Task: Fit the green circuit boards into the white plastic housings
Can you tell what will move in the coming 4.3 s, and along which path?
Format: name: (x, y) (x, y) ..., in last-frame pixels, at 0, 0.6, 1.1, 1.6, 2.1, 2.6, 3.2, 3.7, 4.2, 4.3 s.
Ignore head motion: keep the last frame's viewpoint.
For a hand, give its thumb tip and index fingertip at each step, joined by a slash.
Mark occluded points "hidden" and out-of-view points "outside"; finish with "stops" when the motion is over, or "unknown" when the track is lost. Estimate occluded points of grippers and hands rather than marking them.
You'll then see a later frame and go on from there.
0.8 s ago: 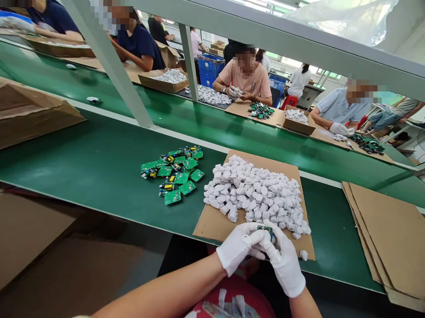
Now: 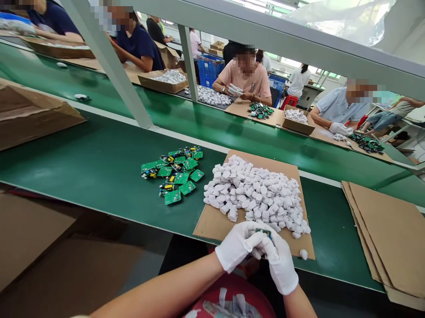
left hand: (270, 235)/(272, 237) (267, 236)/(275, 236) (263, 240)/(272, 242) (269, 238)/(274, 234) (269, 239)/(276, 237) (270, 241)/(274, 243) (268, 247)/(274, 239) (263, 248)/(274, 233) (268, 244)/(273, 236) (269, 244)/(273, 242)
right hand: (265, 238)/(258, 222) (270, 231)/(260, 239) (265, 236)/(262, 221) (265, 230)/(256, 221) (265, 233)/(258, 222) (268, 233)/(254, 229) (272, 233)/(257, 223) (264, 234)/(257, 224) (267, 234)/(253, 230) (269, 234)/(254, 232)

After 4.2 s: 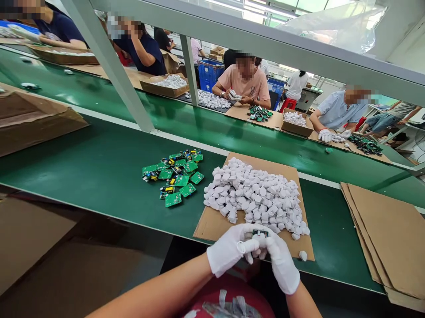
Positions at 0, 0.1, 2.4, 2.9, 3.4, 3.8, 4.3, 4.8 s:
green circuit board: (260, 233) (261, 232) hidden (214, 140) stops
white plastic housing: (260, 240) (260, 240) hidden (213, 138) stops
green circuit board: (187, 191) (187, 191) hidden hidden (211, 186) (259, 240) (261, 244) (261, 245)
white plastic housing: (303, 256) (303, 256) hidden hidden (312, 258) (321, 243) (310, 238) (306, 237)
left hand: (266, 244)/(272, 237) (267, 244)/(272, 243) (228, 143)/(226, 139) (201, 186)/(205, 174) (208, 174)/(215, 176) (263, 236)/(267, 237) (264, 239)/(269, 242) (264, 238)/(269, 241)

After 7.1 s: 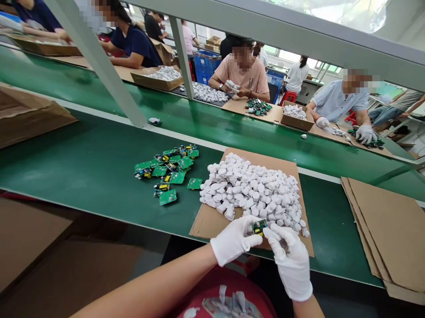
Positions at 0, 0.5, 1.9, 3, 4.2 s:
white plastic housing: (268, 231) (267, 232) (264, 239) hidden (257, 242)
left hand: (267, 242)/(266, 227) (267, 238)/(273, 231) (268, 235)/(275, 238) (264, 240)/(269, 242) (261, 232)/(264, 244)
right hand: (271, 238)/(271, 227) (273, 237)/(268, 228) (269, 236)/(264, 215) (263, 236)/(260, 217) (265, 238)/(253, 223)

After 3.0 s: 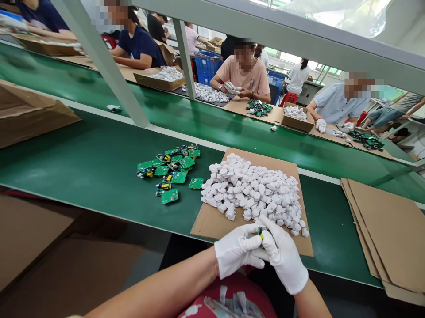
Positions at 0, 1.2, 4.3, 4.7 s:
green circuit board: (261, 233) (258, 233) (199, 131) (199, 131)
white plastic housing: hidden (257, 241) (197, 128) (197, 128)
left hand: (264, 239)/(269, 241) (261, 231)/(264, 243) (189, 192)/(200, 177) (201, 187)/(204, 173)
right hand: (263, 235)/(260, 216) (265, 237)/(254, 222) unknown

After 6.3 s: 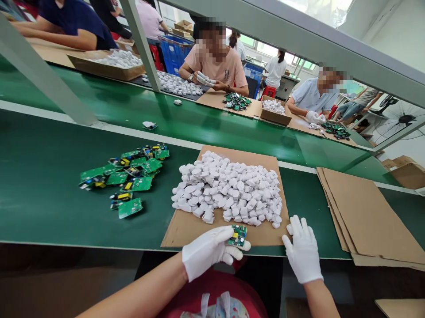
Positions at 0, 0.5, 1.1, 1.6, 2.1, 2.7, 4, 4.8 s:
green circuit board: (238, 236) (241, 237) (247, 237) (245, 234) (244, 235) (242, 231) (239, 236) (245, 231)
white plastic housing: (290, 229) (290, 228) (293, 230) (254, 241) (251, 237) hidden hidden hidden
left hand: (237, 228)/(241, 236) (239, 230)/(244, 240) (248, 237)/(254, 234) (251, 245)/(254, 223) (250, 247)/(256, 225) (252, 237)/(256, 238) (251, 243)/(254, 244) (248, 236)/(255, 239)
right hand: (283, 240)/(288, 222) (282, 243)/(289, 223) (294, 228)/(298, 218) (258, 250)/(255, 238) (254, 244)/(254, 233) (252, 241)/(249, 230) (246, 248)/(246, 228) (247, 238)/(241, 221)

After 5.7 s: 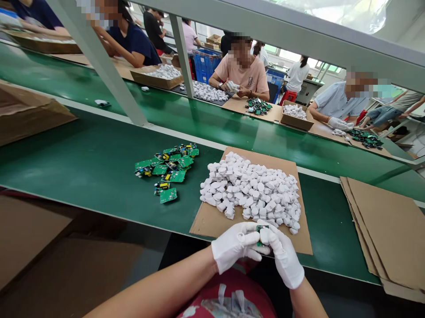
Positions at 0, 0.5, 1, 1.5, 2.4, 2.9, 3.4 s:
left hand: (267, 235)/(272, 238) (262, 236)/(267, 240) (266, 238)/(273, 235) (270, 237)/(277, 236) (269, 245)/(274, 231) (266, 251)/(273, 231) (265, 235)/(272, 233)
right hand: (268, 233)/(258, 223) (263, 237)/(259, 220) (270, 233)/(260, 219) (261, 235)/(254, 227) (269, 228)/(253, 230) (260, 232)/(253, 237) (257, 235)/(251, 231)

